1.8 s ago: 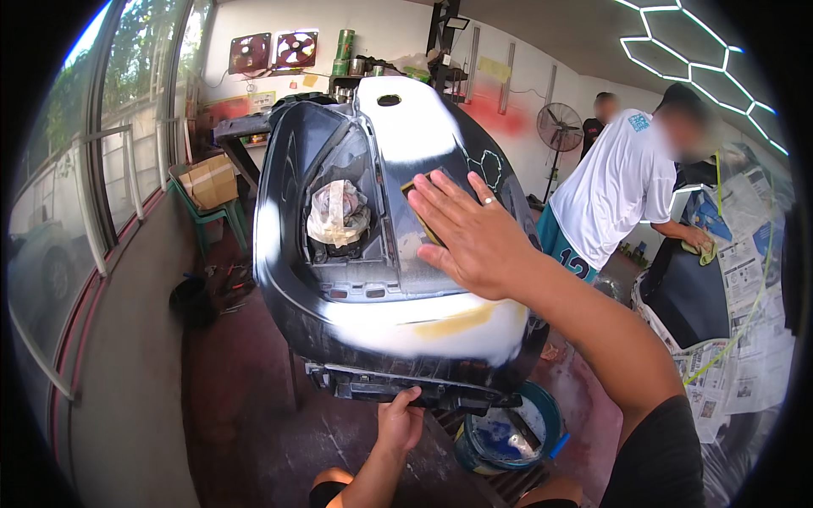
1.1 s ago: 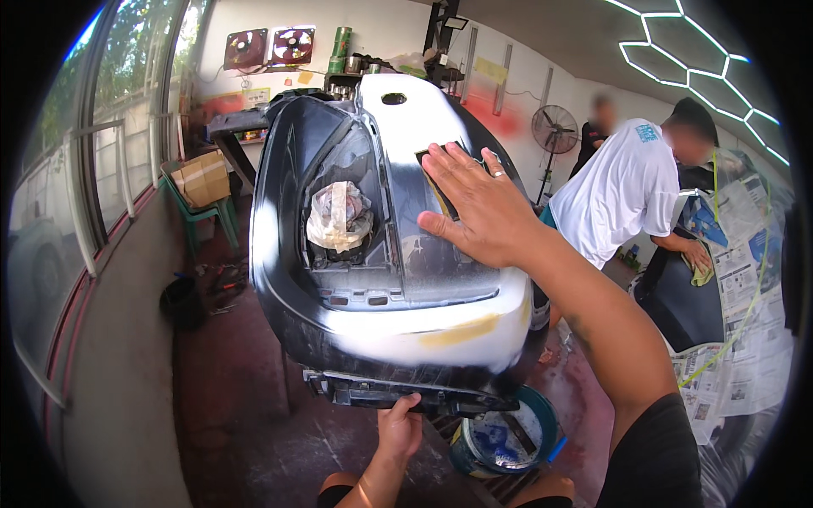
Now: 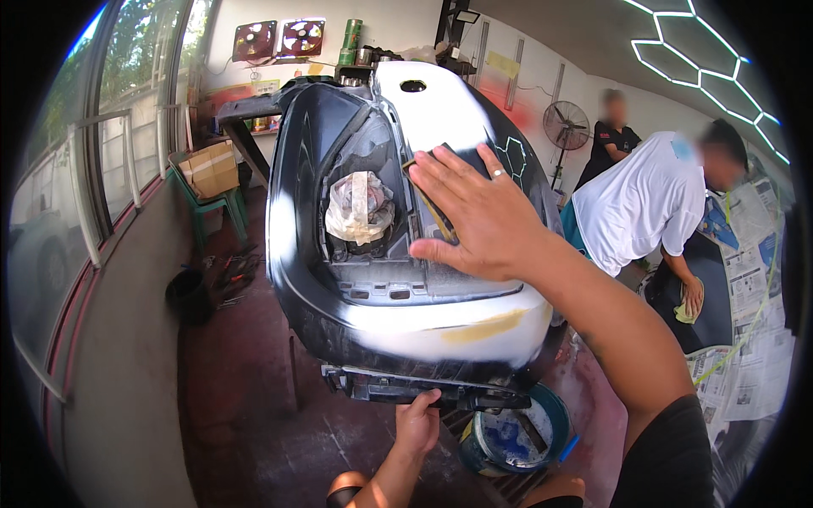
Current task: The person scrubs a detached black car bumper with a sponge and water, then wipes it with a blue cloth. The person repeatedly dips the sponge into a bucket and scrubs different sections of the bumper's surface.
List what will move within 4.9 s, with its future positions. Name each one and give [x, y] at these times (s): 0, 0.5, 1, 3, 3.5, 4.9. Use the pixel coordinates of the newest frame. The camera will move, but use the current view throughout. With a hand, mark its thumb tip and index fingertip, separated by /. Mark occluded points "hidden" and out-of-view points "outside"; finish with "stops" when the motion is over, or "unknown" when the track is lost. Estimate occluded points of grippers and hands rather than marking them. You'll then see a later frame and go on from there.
black and yellow sanding sponge: [436, 190] [453, 160] [482, 190] [480, 185] hidden [509, 290]
left hand: [438, 394]/[425, 367] [437, 395]/[422, 368] [426, 392]/[418, 366] [418, 383]/[420, 355] [408, 395]/[407, 368] [419, 396]/[415, 364]
right hand: [413, 250]/[423, 166] [434, 228]/[443, 150] [466, 249]/[471, 173] [461, 231]/[465, 171] [517, 429]/[517, 417] [497, 318]/[530, 271]

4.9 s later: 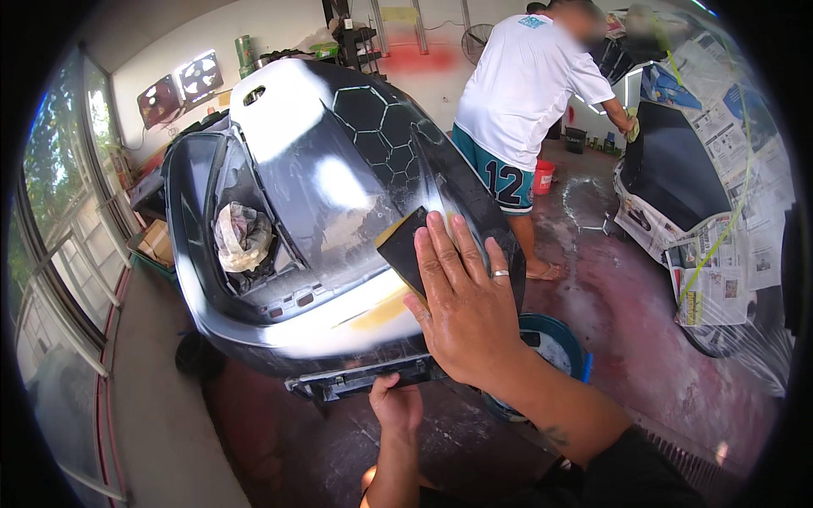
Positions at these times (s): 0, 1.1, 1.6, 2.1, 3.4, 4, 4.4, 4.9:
black and yellow sanding sponge: [409, 251] [414, 188] [505, 143] hidden [449, 177] [460, 197] [468, 206] [467, 184]
left hand: [395, 377]/[383, 346] [396, 377]/[389, 348] [393, 376]/[382, 348] [384, 378]/[375, 352] [360, 422]/[394, 412] [362, 415]/[394, 412] [367, 413]/[398, 413] [361, 417]/[394, 420]
right hand: [408, 286]/[424, 222] [402, 228]/[431, 177] [528, 154]/[515, 167] [533, 392]/[531, 385] [453, 168]/[430, 181] [454, 194]/[434, 214] [471, 191]/[446, 214] [471, 178]/[436, 191]

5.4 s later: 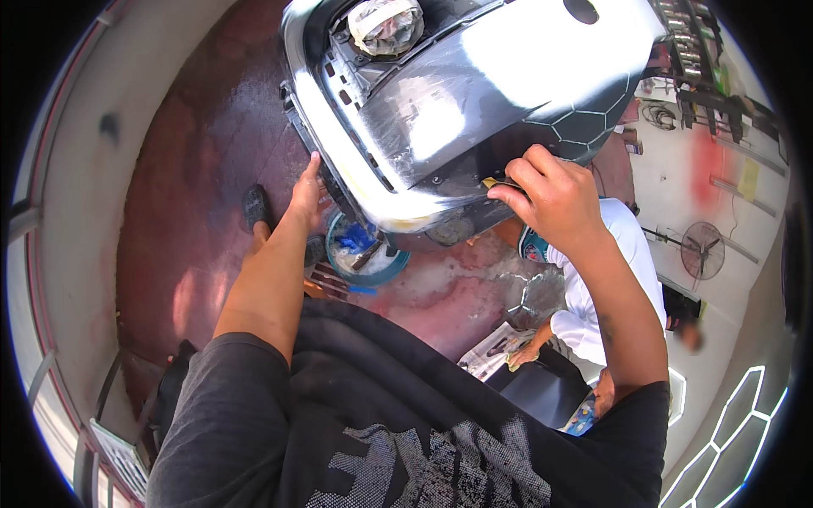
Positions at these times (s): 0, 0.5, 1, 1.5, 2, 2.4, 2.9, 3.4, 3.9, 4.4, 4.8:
black and yellow sanding sponge: [504, 187] [509, 198] [457, 210] [455, 200] [479, 174] [435, 186] [470, 158] [476, 187] [451, 201] [494, 271] [438, 219]
left hand: [316, 151]/[317, 169] [311, 155]/[317, 169] [308, 155]/[315, 168] [305, 151]/[313, 164] [309, 154]/[316, 169] [311, 152]/[318, 167] [309, 149]/[317, 165] [313, 150]/[323, 166] [312, 151]/[323, 167] [297, 135]/[304, 156] [297, 116]/[304, 140]
right hand: [506, 189]/[519, 182] [511, 191]/[517, 191] [476, 202]/[482, 203] [468, 196]/[477, 190] [456, 193]/[489, 164] [429, 190]/[458, 161] [448, 176]/[479, 130] [458, 198]/[493, 161] [436, 203]/[493, 184] [487, 278]/[496, 281] [411, 236]/[447, 236]

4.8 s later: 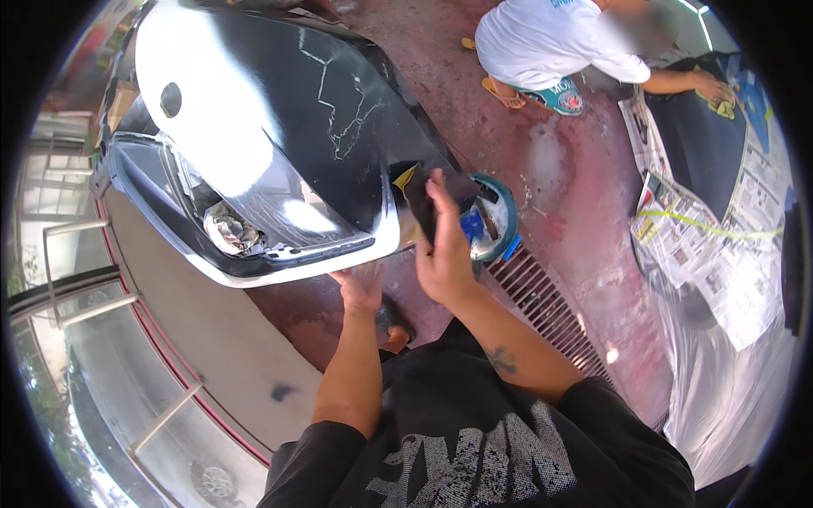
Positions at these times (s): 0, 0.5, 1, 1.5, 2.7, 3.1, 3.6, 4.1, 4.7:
black and yellow sanding sponge: [419, 199] [398, 235] [361, 164] [349, 111] [305, 240] [295, 240] [367, 221] [307, 243] [357, 214]
left hand: [321, 267]/[350, 256] [317, 271]/[355, 250] [323, 258]/[352, 236] [282, 285]/[299, 285] [270, 287]/[278, 267] [264, 291]/[273, 269] [265, 287]/[269, 269] [262, 293]/[271, 269] [263, 296]/[264, 272]
right hand: [429, 230]/[439, 196] [383, 256]/[403, 204] [361, 214]/[378, 153] [345, 145]/[358, 88] [283, 241]/[327, 239] [282, 242]/[331, 237] [324, 231]/[373, 227] [288, 249]/[333, 244] [315, 227]/[369, 225]

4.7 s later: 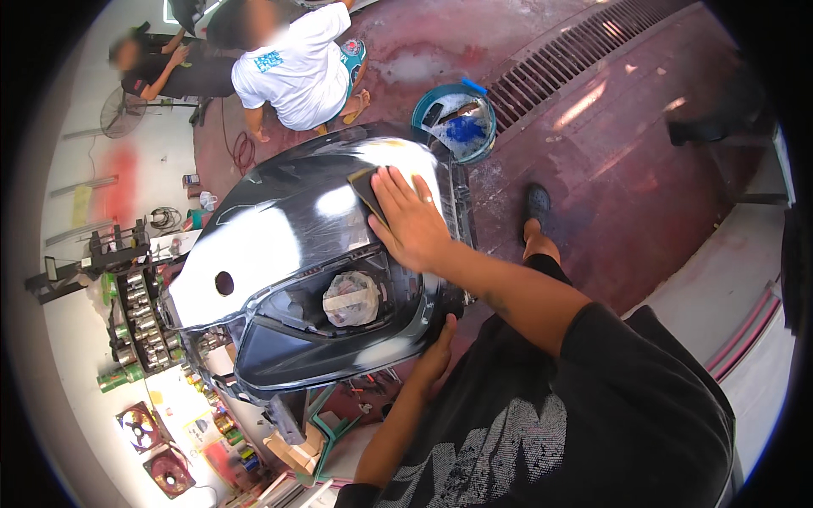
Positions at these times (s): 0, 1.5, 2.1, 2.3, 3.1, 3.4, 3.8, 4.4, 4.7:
black and yellow sanding sponge: [366, 190] [363, 179] [371, 204] [381, 230] [358, 184] [359, 188] [376, 160] [359, 263] [343, 260]
right hand: [373, 229]/[380, 184] [375, 224]/[374, 177] [388, 241]/[382, 189] [392, 257]/[387, 205] [373, 237]/[371, 186] [376, 236]/[370, 182] [386, 201]/[382, 163] [377, 292]/[381, 243] [362, 295]/[369, 242]

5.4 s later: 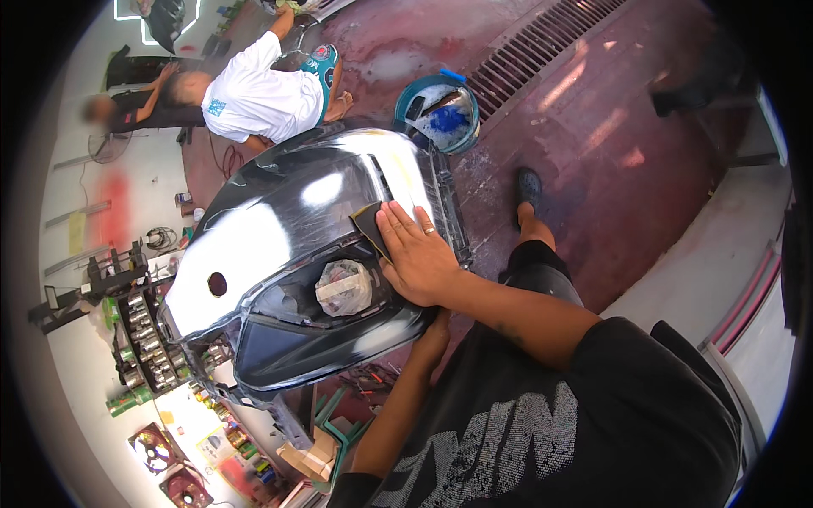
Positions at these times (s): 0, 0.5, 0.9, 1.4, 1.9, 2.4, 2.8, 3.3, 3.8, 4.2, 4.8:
black and yellow sanding sponge: [371, 226] [376, 222] [372, 172] [373, 232] [427, 147] [317, 227] [381, 200] [447, 155] [420, 139] [391, 209] [415, 126]
left hand: [442, 302]/[442, 298] [444, 298]/[445, 298] [446, 292]/[446, 295] [448, 294]/[448, 292] [453, 292]/[450, 295] [451, 291]/[454, 296] [456, 291]/[460, 292] [451, 290]/[450, 282] [445, 288]/[442, 282] [443, 292]/[447, 286] [456, 288]/[449, 276]
right hand: [378, 262]/[382, 211] [383, 250]/[384, 202] [381, 206]/[376, 165] [388, 262]/[368, 222] [432, 135]/[423, 136] [319, 255]/[319, 222] [383, 225]/[379, 189] [443, 170]/[451, 156] [418, 159]/[413, 141] [381, 214]/[388, 188] [411, 150]/[386, 135]

